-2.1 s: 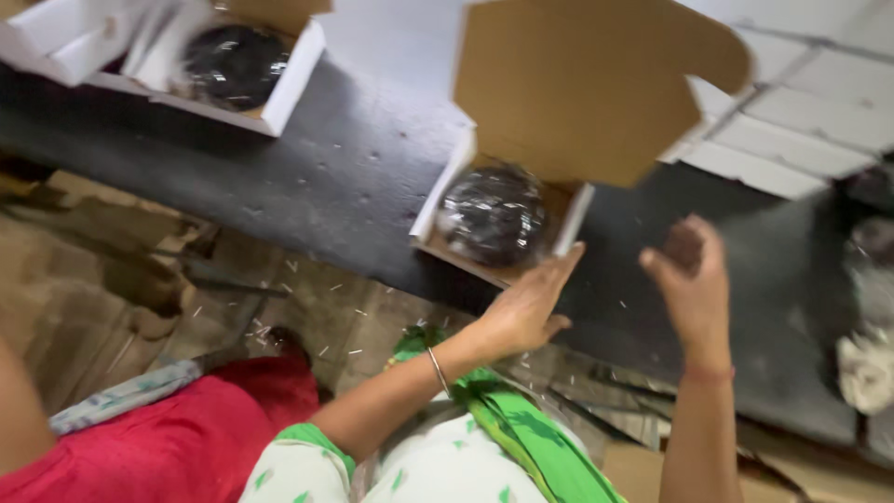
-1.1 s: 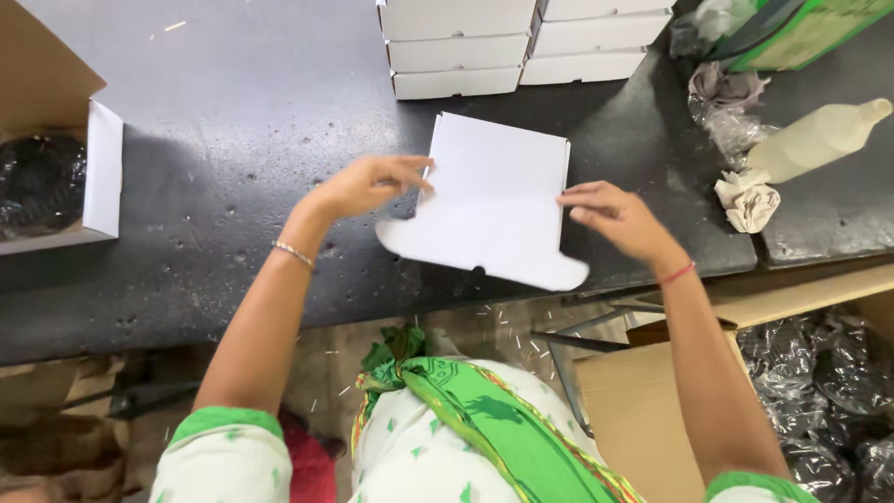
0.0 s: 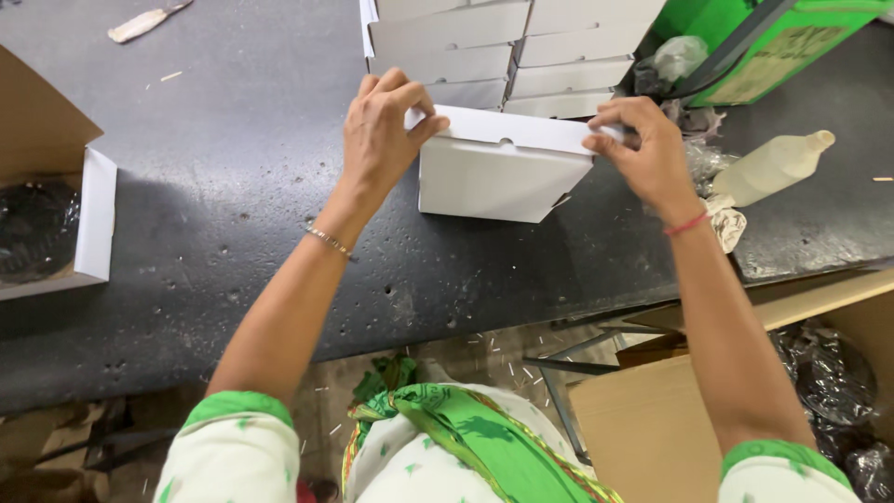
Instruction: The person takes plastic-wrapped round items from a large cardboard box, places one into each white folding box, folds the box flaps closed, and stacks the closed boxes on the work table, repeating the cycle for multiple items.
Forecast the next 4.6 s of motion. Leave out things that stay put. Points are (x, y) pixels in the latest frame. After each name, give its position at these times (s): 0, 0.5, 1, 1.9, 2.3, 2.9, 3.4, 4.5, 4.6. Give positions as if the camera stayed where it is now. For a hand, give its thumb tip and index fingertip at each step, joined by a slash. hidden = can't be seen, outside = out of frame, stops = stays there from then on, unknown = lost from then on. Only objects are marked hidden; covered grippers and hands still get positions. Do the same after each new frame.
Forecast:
white folding box with wrapped black disc: (503, 165) (503, 170) (499, 164) (507, 145) (495, 155) outside outside hidden hidden
white folding box with wrapped black disc: (45, 224) (45, 224) (45, 224) (45, 224) (45, 224) (45, 224) (54, 227) (460, 258) (461, 255)
left hand: (444, 121)/(426, 111) (432, 83)/(422, 83) (436, 85)/(430, 84) (428, 153)/(427, 127) (448, 163)/(434, 116) (214, 173)/(111, 144) (132, 220)/(135, 222) (379, 227)/(387, 188) (374, 251)/(393, 224)
right hand: (587, 145)/(598, 120) (600, 118)/(603, 123) (596, 130)/(597, 121) (589, 171)/(596, 139) (566, 173)/(582, 143) (498, 47)/outside outside (543, 218)/(532, 186) (544, 238)/(528, 216)

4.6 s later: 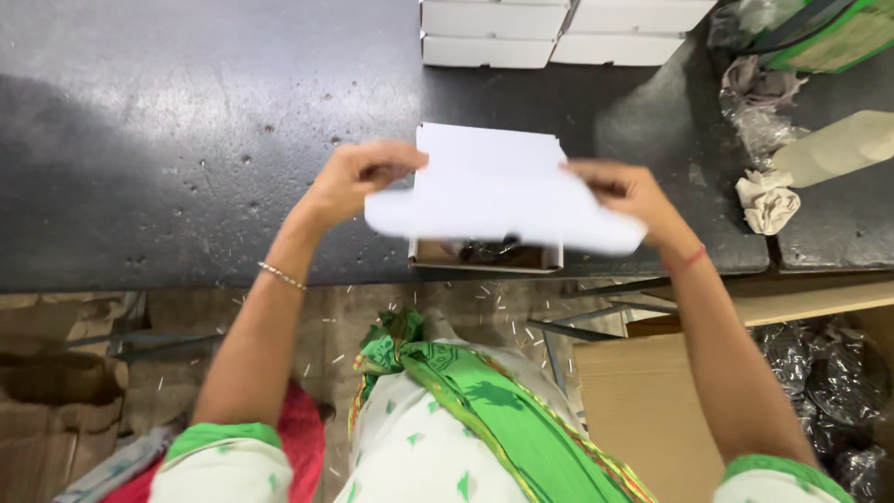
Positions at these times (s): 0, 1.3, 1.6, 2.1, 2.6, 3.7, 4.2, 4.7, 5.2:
white folding box with wrapped black disc: (489, 198) (506, 105) (507, 95) (506, 97) (507, 92) outside outside outside hidden
empty white folding box: hidden hidden hidden hidden hidden hidden hidden outside (9, 165)
left hand: (400, 181)/(423, 155) (430, 59)/(416, 34) outside/(417, 14) (435, 46)/outside (427, 93)/(427, 64) (523, 149)/(523, 59) (376, 109)/(340, 40) (334, 75)/(286, 10) (125, 177)/(113, 170)
right hand: (580, 191)/(567, 165) (629, 75)/(616, 52) (622, 35)/(620, 34) (600, 70)/(618, 42) (604, 105)/(606, 72) outside unknown

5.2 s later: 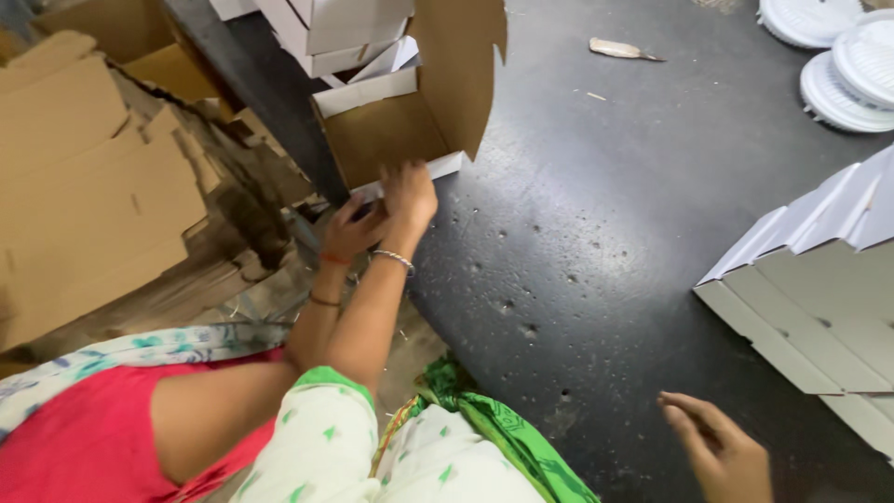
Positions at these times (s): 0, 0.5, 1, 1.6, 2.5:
empty white folding box: (391, 133) (618, 390) (661, 445) outside outside
empty white folding box: (349, 21) (345, 12) (384, 13) (643, 390) (662, 429)
empty white folding box: (342, 49) (342, 49) (342, 49) (342, 49) outside
left hand: (425, 175)/(423, 165) (430, 46)/(426, 22) (378, 78)/(374, 50) outside/(674, 493) (351, 18)/(360, 18)
right hand: (675, 412)/(670, 396) (556, 434)/(580, 379) outside/(581, 488) outside outside

